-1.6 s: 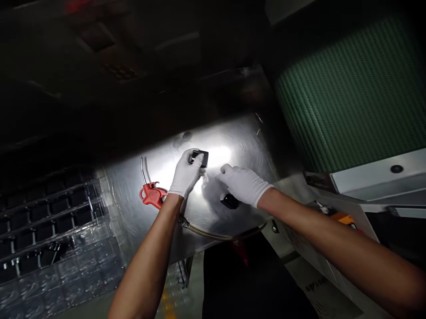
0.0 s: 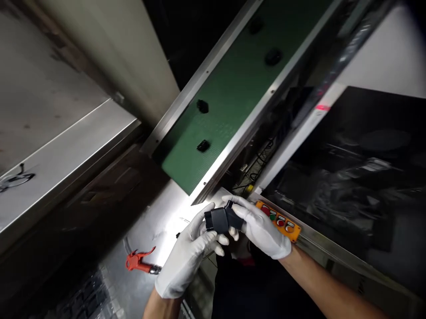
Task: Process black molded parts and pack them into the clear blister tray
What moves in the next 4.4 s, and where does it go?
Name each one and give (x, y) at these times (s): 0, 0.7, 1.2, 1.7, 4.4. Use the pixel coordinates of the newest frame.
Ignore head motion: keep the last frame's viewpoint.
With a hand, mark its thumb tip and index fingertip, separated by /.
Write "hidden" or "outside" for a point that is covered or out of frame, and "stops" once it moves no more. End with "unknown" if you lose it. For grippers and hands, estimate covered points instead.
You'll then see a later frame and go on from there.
black molded part: (216, 221) (346, 199) (401, 153) hidden hidden
black molded part: (234, 215) (419, 210) outside hidden hidden
left hand: (219, 230)/(217, 206) (366, 202)/(347, 190) (395, 158)/(407, 153) (397, 158)/(403, 157) outside/(403, 152)
right hand: (233, 205)/(224, 200) (404, 208)/(402, 188) outside outside outside

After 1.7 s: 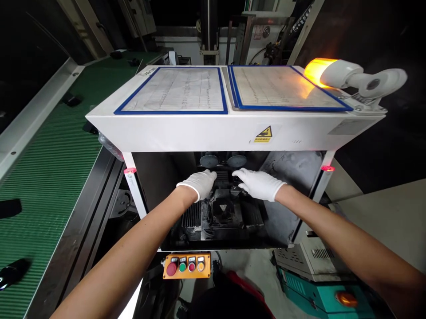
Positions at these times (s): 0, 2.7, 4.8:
left hand: (207, 186)/(214, 181) (224, 174)/(216, 175) unknown
right hand: (241, 185)/(234, 177) (233, 197)/(237, 176) unknown

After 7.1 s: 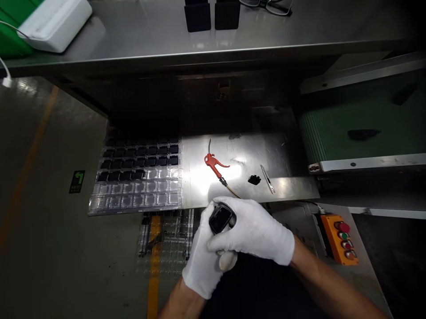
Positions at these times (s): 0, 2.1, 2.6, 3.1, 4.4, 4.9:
black molded part: (220, 218) (134, 179) (148, 176) stops
black molded part: (254, 180) (254, 180) (254, 180) (252, 182) (204, 205) (191, 206)

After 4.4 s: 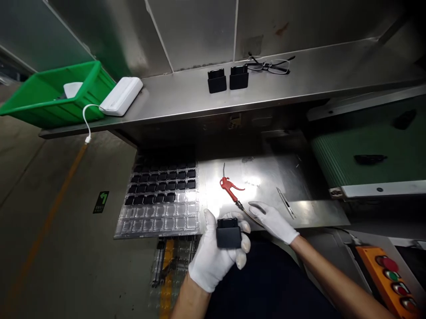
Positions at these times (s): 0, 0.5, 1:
black molded part: (228, 234) (216, 236) (231, 209)
left hand: (209, 208)/(239, 218) (193, 216)/(232, 220) (210, 190)/(228, 196)
right hand: (251, 206)/(247, 205) (242, 212)/(239, 207) (264, 232)/(262, 231)

